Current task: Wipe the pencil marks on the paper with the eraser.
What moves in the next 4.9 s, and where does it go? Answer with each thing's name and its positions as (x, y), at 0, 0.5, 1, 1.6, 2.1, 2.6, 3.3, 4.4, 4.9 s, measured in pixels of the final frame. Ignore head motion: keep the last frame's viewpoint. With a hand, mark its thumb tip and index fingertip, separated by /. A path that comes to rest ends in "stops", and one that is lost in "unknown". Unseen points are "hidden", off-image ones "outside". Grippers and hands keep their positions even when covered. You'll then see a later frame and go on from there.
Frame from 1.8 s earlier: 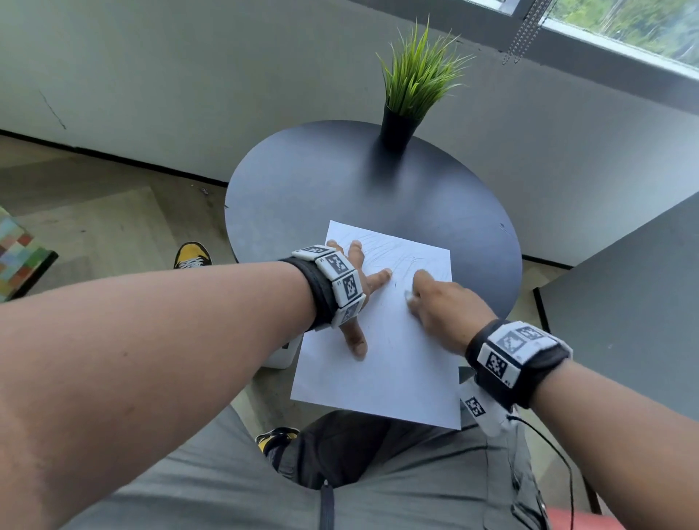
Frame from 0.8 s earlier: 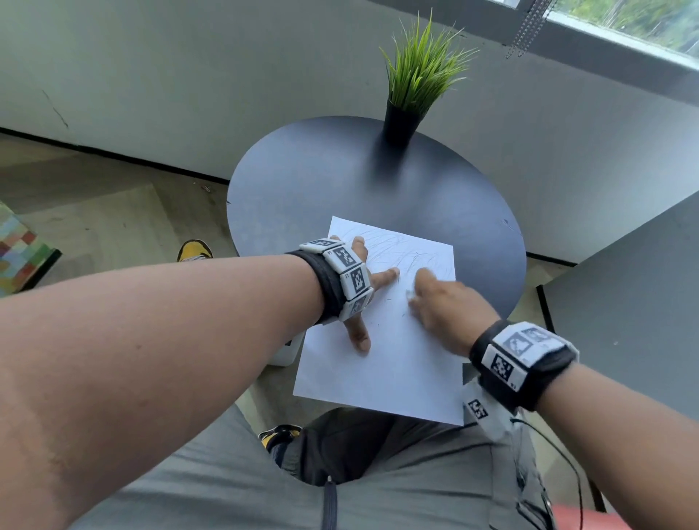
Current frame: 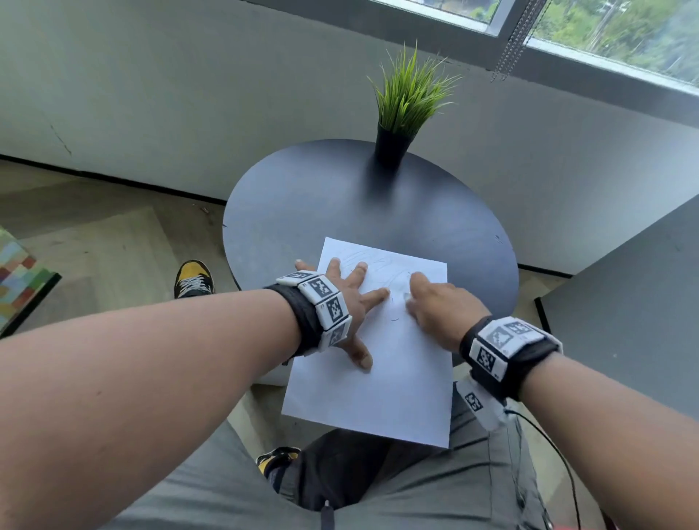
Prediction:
white sheet of paper: (378, 339) (373, 340) (377, 339) (371, 341) (369, 340) (369, 340) (368, 341) (370, 341) (364, 331)
small white eraser: (408, 297) (406, 306) (403, 314) (394, 324) (402, 322) hidden hidden (406, 311) (455, 299)
left hand: (375, 368)/(388, 285) (371, 376)/(391, 283) (374, 375)/(396, 282) (380, 374)/(389, 285) (390, 376)/(394, 282) (386, 378)/(403, 288) (387, 379)/(406, 289) (384, 377)/(404, 289) (364, 317)/(359, 269)
right hand: (412, 302)/(421, 298) (383, 345)/(389, 334) (406, 315)/(419, 312) (397, 324)/(404, 319) (401, 321)/(413, 317) (394, 346)/(400, 338) (389, 361)/(401, 355) (405, 317)/(413, 311) (458, 297)/(465, 296)

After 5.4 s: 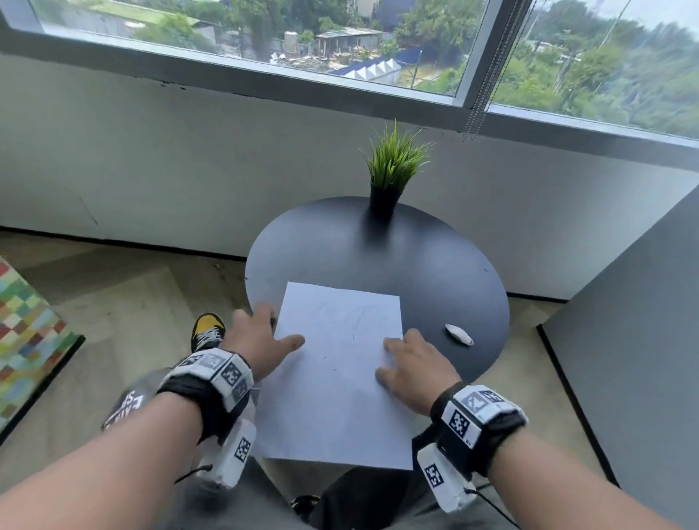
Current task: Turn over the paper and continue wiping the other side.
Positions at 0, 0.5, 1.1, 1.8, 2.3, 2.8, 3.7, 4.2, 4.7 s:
white sheet of paper: (339, 366) (340, 325) (386, 209) (368, 338) (378, 342) (400, 381) (396, 390) stops
small white eraser: (459, 334) (459, 334) (459, 334) (457, 336) (417, 317) (366, 337) (331, 332) (353, 317) (345, 332)
left hand: (303, 335)/(275, 322) (301, 292)/(304, 290) (310, 226)/(299, 229) (320, 325)/(307, 315) (343, 353)/(335, 306) (342, 350)/(326, 297) (351, 362)/(330, 299) (353, 361)/(329, 299) (354, 372)/(339, 299)
right hand: (382, 369)/(389, 359) (403, 317)/(411, 307) (452, 240)/(452, 239) (457, 341)/(456, 333) (420, 321)/(418, 318) (370, 338)/(368, 334) (338, 333)/(340, 328) (359, 320)/(366, 318) (350, 331)/(359, 329)

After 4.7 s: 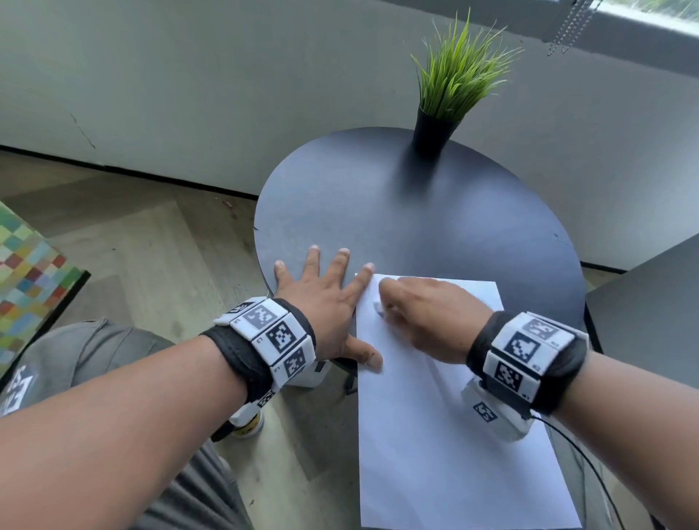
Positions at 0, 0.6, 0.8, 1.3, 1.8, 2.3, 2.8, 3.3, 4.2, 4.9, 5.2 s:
small white eraser: (380, 308) (389, 294) (392, 289) (394, 291) (396, 294) (398, 296) (410, 281) (417, 298) (401, 314) hidden hidden
left hand: (389, 361)/(373, 262) (387, 367)/(376, 269) (390, 370)/(377, 267) (387, 376)/(376, 267) (386, 377)/(375, 268) (389, 375)/(377, 267) (389, 375)/(372, 268) (392, 384)/(383, 282) (390, 384)/(383, 283) (389, 385)/(386, 284) (389, 385)/(381, 277)
right hand: (387, 307)/(398, 306) (395, 314)/(385, 302) (399, 288)/(399, 285) (394, 354)/(377, 348) (398, 324)/(390, 316) (404, 294)/(416, 291) (412, 281)/(425, 281) (415, 298)/(432, 298) (412, 317)/(409, 311) (405, 321)/(395, 305) (404, 312)/(398, 299)

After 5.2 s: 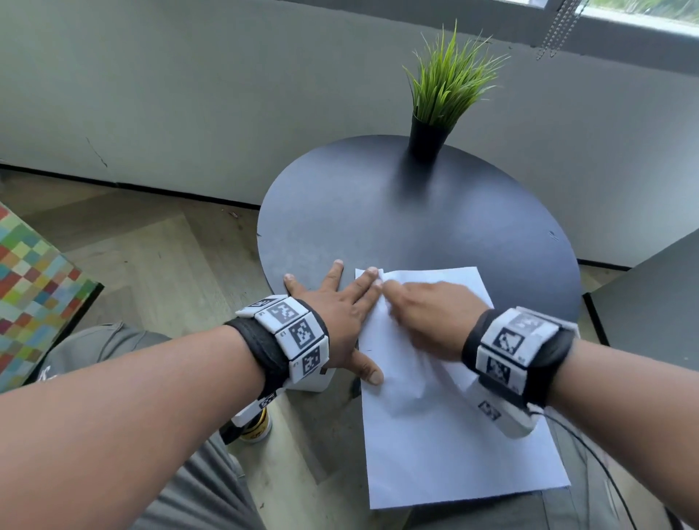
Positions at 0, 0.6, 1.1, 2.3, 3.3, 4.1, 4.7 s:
white sheet of paper: (440, 377) (445, 380) (443, 380) (443, 355) (461, 367) (464, 328) (463, 326)
small white eraser: hidden (406, 276) hidden (460, 316) (398, 285) (402, 295) (374, 315)
left hand: (389, 380)/(379, 278) (388, 382)/(377, 275) (387, 382)/(378, 277) (369, 308)/(345, 257) (376, 339)/(386, 280) (379, 336)/(386, 256) (376, 342)/(386, 255)
right hand: (401, 310)/(395, 298) (416, 281)/(419, 277) (396, 315)/(387, 297) (456, 311)/(466, 316) (400, 283)/(394, 277) (396, 296)/(399, 290) (381, 313)/(385, 306)

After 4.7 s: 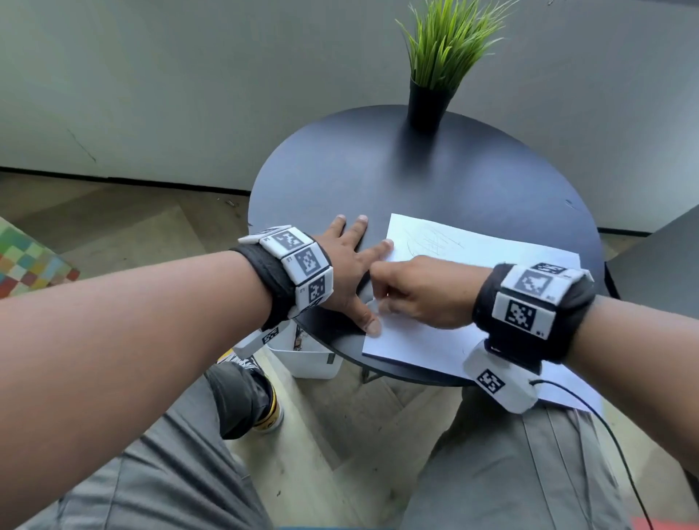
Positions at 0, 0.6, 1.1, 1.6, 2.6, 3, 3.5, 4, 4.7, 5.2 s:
white sheet of paper: (475, 311) (474, 314) (474, 315) (476, 312) (475, 317) (473, 320) (471, 319) (473, 317) (473, 315) (470, 329)
small white eraser: (378, 305) (380, 297) (394, 269) (404, 263) (402, 270) (383, 297) (397, 269) (391, 308) (415, 263) (390, 309)
left hand: (381, 333)/(388, 238) (379, 333)/(388, 239) (379, 333)/(386, 238) (382, 332)/(388, 236) (388, 337)/(398, 236) (386, 341)/(398, 239) (386, 340)/(398, 239) (387, 341)/(397, 237) (396, 332)/(399, 242) (386, 343)/(401, 243)
right hand: (385, 301)/(389, 294) (385, 293)/(388, 287) (394, 268)/(396, 266) (399, 263)/(404, 260) (400, 269)/(409, 260) (386, 297)/(385, 280) (401, 274)/(407, 264) (394, 308)/(405, 297) (416, 261)/(431, 257) (403, 312)/(406, 306)

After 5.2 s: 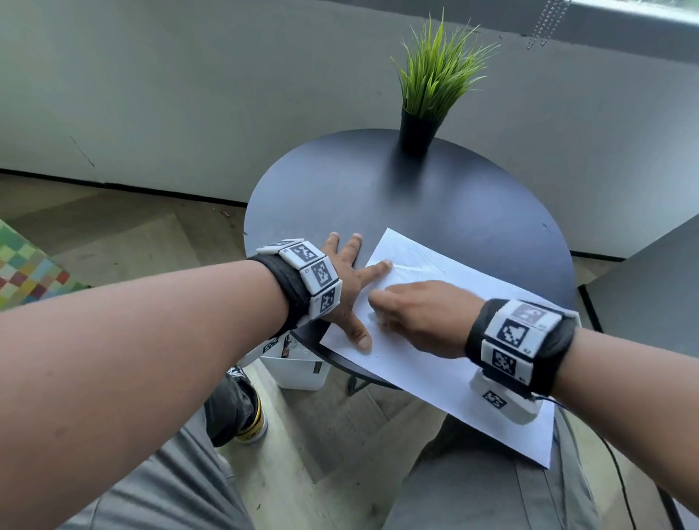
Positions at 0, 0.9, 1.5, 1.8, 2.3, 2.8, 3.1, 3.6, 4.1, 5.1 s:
white sheet of paper: (450, 339) (448, 340) (437, 349) (437, 350) (432, 349) (431, 352) (430, 350) (426, 353) stops
small white eraser: (376, 318) (396, 301) (408, 291) (388, 317) (401, 306) (372, 328) (369, 333) (400, 299) (381, 330) (389, 330)
left hand: (371, 349)/(388, 256) (368, 351)/(387, 256) (373, 353)/(396, 273) (372, 358)/(395, 269) (367, 357)/(395, 270) (364, 354)/(396, 267) (363, 353)/(396, 268) (357, 352)/(397, 269) (352, 351)/(399, 271) (352, 347)/(400, 271)
right hand: (388, 321)/(391, 315) (395, 325)/(397, 325) (407, 290)/(421, 288) (387, 316)/(396, 307) (399, 307)/(406, 299) (387, 334)/(386, 329) (393, 336)/(391, 333) (412, 304)/(414, 302) (396, 333)/(394, 330) (398, 332)/(403, 328)

